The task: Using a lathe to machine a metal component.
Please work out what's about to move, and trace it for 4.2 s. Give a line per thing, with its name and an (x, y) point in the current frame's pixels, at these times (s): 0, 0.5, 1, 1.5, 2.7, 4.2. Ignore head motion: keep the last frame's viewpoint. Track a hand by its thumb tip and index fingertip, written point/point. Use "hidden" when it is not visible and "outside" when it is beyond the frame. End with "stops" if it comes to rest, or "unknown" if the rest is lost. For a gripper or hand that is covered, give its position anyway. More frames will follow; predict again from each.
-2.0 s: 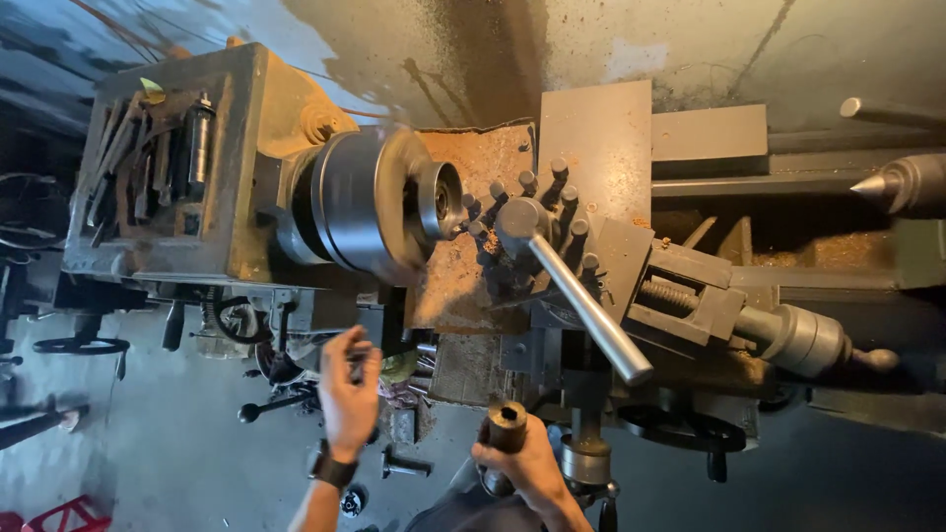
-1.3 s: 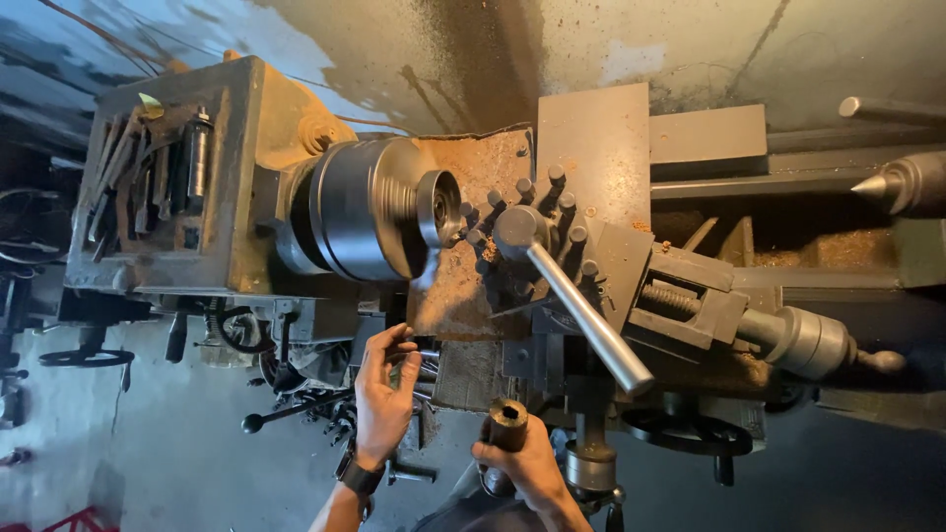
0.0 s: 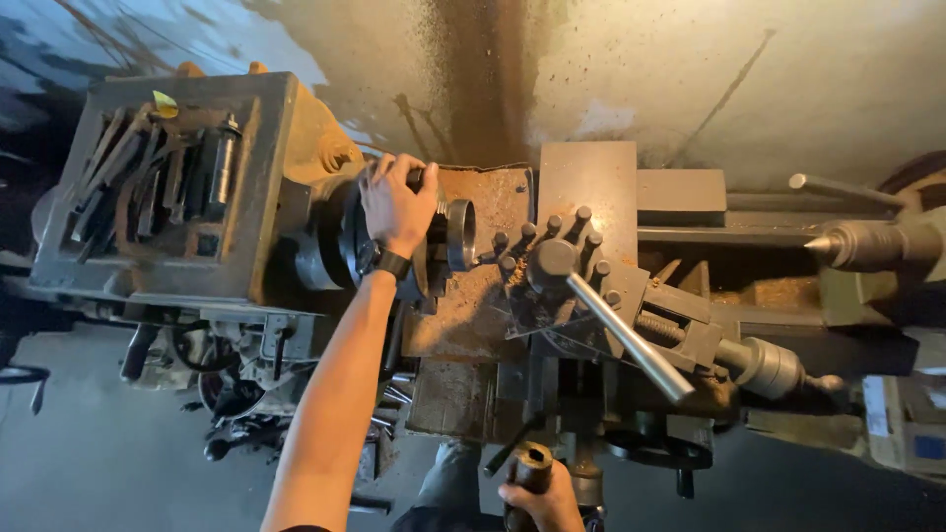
bored metal cylinder: (529, 476) (505, 445) (355, 173) (321, 139) (633, 443) hidden
round lathe chuck: (387, 236) (361, 215) (448, 257) (424, 249) (400, 234) (400, 234)
cross-slide crank with dial: (587, 491) (587, 491) (587, 491) (587, 491) (587, 491) (571, 519)
left hand: (432, 167)/(419, 173) (407, 270)/(398, 249) (409, 302)/(432, 287) (402, 300)/(441, 276) (460, 369)/(468, 356) outside
right hand: (506, 490)/(512, 473) (476, 459)/(490, 443) (351, 190)/(360, 184) (321, 162)/(330, 155) (621, 462)/(623, 429) (639, 465)/(637, 458)

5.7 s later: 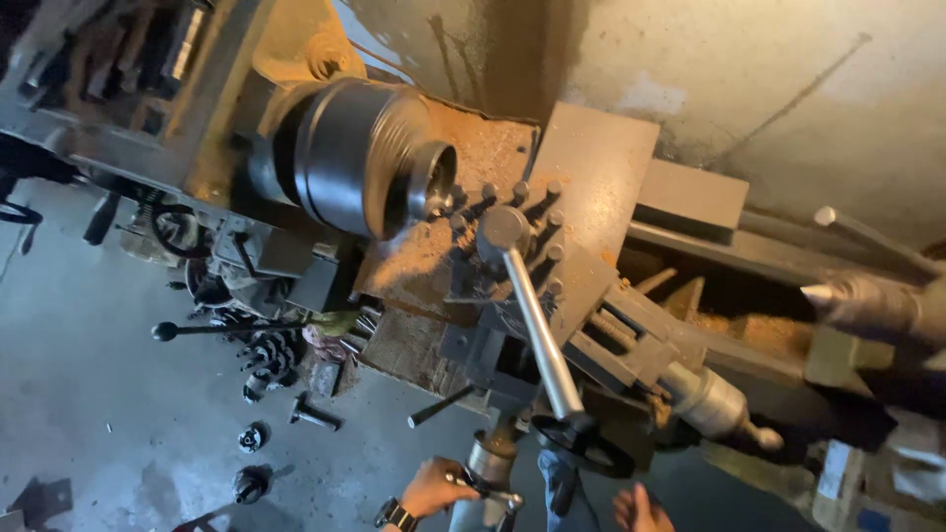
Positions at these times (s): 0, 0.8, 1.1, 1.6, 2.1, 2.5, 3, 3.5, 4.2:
black carriage handwheel: (582, 445) (599, 455) (601, 455) (604, 453) (633, 458) (649, 474) (599, 478) (597, 479) (593, 488)
cross-slide crank with dial: (486, 473) (484, 473) (480, 471) (475, 470) (467, 472) (484, 464) (484, 475) stops
left hand: (475, 495)/(466, 487) (478, 496)/(460, 492) (474, 495)/(456, 489) (468, 498)/(451, 478) (463, 500)/(442, 494) (503, 487)/(476, 451) (577, 439)/(552, 443) (548, 426)/(547, 429) (579, 430)/(531, 421)
right hand: (631, 476)/(624, 488) (605, 453)/(607, 457) (604, 447)/(604, 445) (599, 444)/(592, 437) (593, 443)/(582, 429) (595, 470)/(594, 443) (582, 460)/(584, 447) (594, 464)/(608, 447) (579, 450)/(603, 453)

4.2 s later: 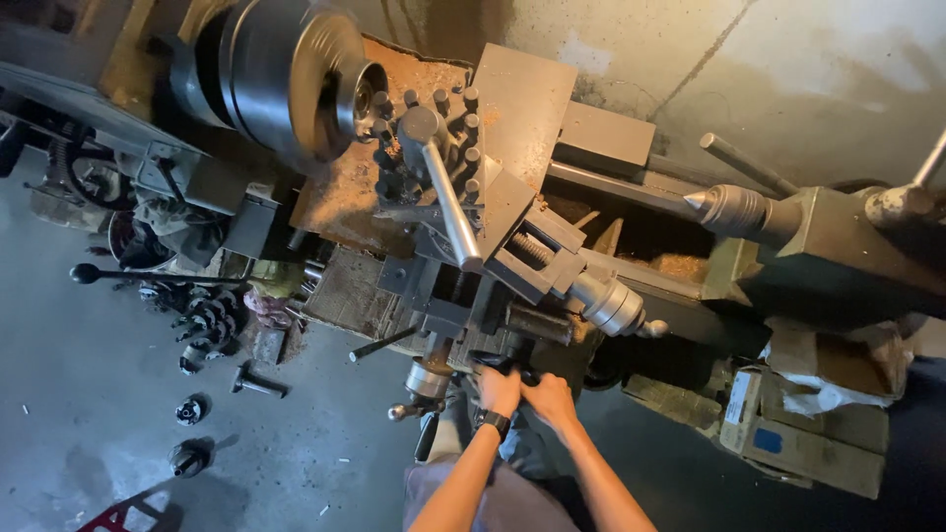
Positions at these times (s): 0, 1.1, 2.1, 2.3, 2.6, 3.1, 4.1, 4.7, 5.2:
left hand: (516, 366)/(473, 362) (493, 361)/(485, 366) (498, 362)/(487, 361) (495, 362)/(482, 359) (490, 355)/(484, 353) (513, 362)/(497, 373) (501, 361)/(499, 361) (495, 360)/(494, 361) (517, 362)/(510, 373)
right hand: (515, 380)/(537, 385) (527, 386)/(548, 372) (506, 379)/(536, 386) (527, 387)/(547, 378) (527, 388)/(538, 380) (521, 381)/(530, 382) (534, 387)/(555, 373) (530, 386)/(550, 372) (522, 381)/(526, 378)

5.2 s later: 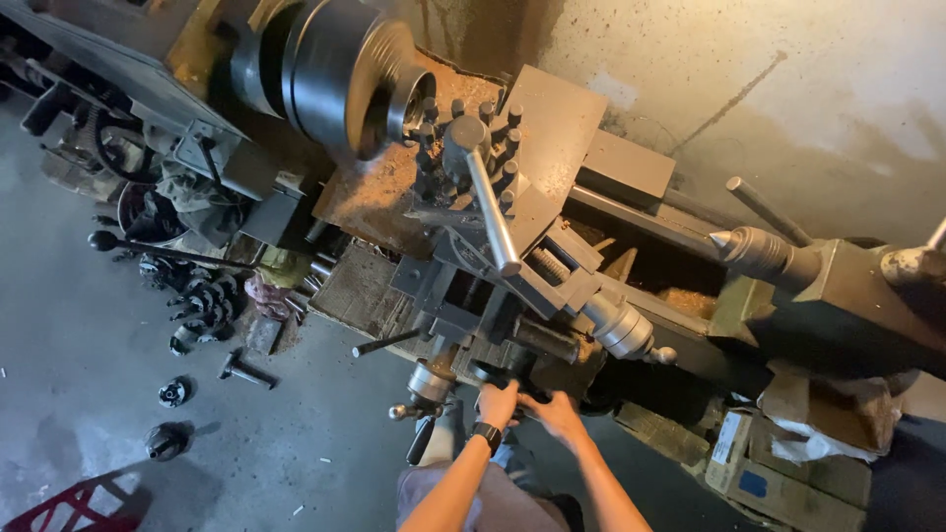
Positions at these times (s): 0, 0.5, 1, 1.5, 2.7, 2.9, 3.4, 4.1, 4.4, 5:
left hand: (514, 378)/(505, 389) (505, 378)/(497, 382) (504, 376)/(499, 377) (505, 378)/(500, 375) (504, 381)/(498, 385) (502, 380)/(496, 383) (498, 376)/(497, 376) (490, 368)/(487, 374) (495, 367)/(486, 376) (490, 370)/(481, 380)
right hand: (519, 397)/(522, 395) (510, 395)/(539, 408) (534, 405)/(556, 397) (528, 405)/(539, 400) (507, 393)/(537, 406) (509, 400)/(542, 405) (531, 407)/(544, 392) (517, 399)/(544, 421) (512, 395)/(543, 418) (504, 391)/(537, 413)

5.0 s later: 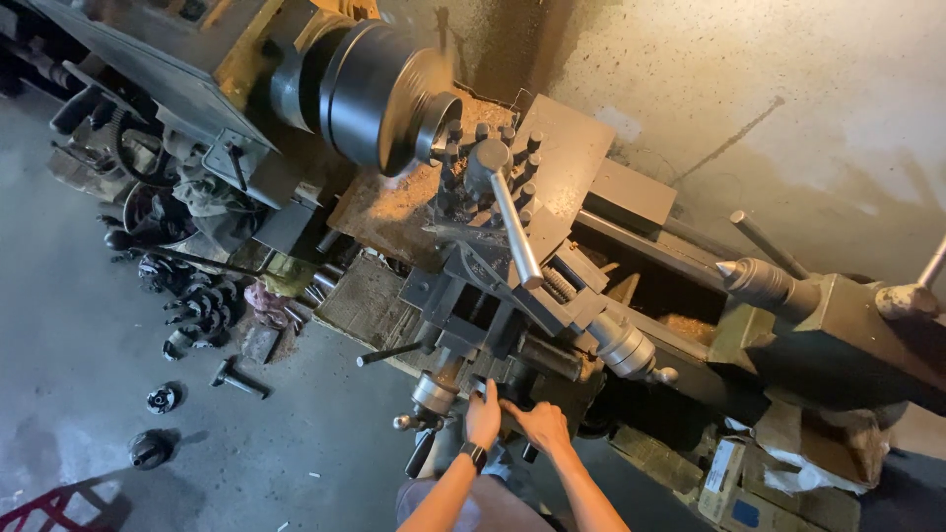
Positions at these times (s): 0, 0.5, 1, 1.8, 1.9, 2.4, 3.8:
black carriage handwheel: (510, 402) (510, 402) (507, 403) (508, 405) (509, 407) (511, 419) (507, 421)
cross-slide crank with dial: (430, 406) (430, 406) (431, 411) (429, 411) (425, 419) (425, 419) (471, 439)
left hand: (489, 383)/(479, 392) (443, 462)/(421, 459) (441, 454)/(420, 445) (436, 469)/(430, 456) (418, 480)/(414, 466) (311, 350)/(303, 350) (488, 424)/(499, 394)
right hand: (503, 403)/(534, 427) (500, 403)/(534, 427) (494, 403)/(529, 423) (497, 406)/(532, 426) (510, 417)/(541, 438) (514, 461)/(515, 461) (501, 433)/(515, 428)

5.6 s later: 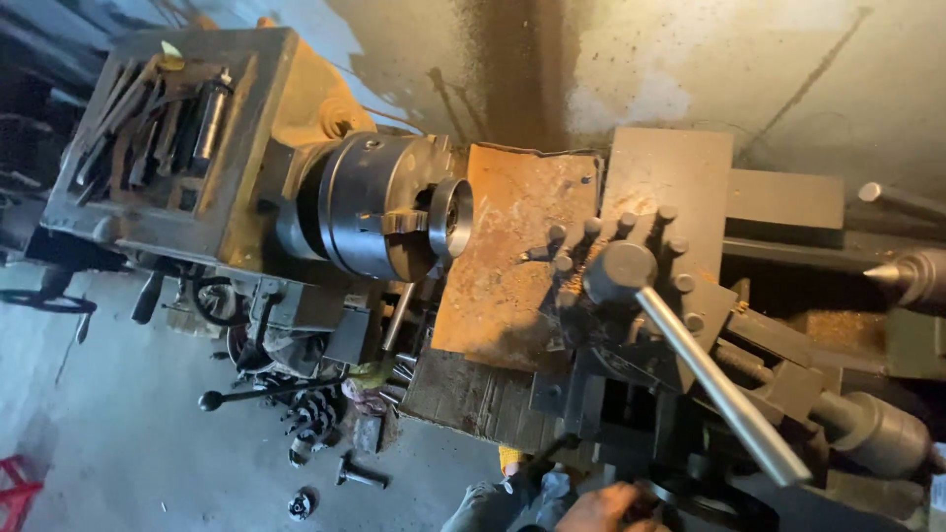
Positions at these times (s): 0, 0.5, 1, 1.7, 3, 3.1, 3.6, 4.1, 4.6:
T-handle chuck key: hidden hidden (429, 348) (319, 415) (349, 84) (346, 80) (285, 243) (272, 260) (278, 271)
cross-slide crank with dial: (639, 510) (638, 519) (637, 531) (637, 531) (637, 531) (637, 531) (637, 531) hidden hidden
left hand: (645, 528)/(644, 496) (542, 481)/(550, 470) (432, 359)/(430, 356) (319, 419)/(303, 419) (371, 49)/(329, 43) (368, 49)/(328, 44) (287, 254)/(260, 230) (283, 280)/(237, 244) (286, 293)/(243, 248)

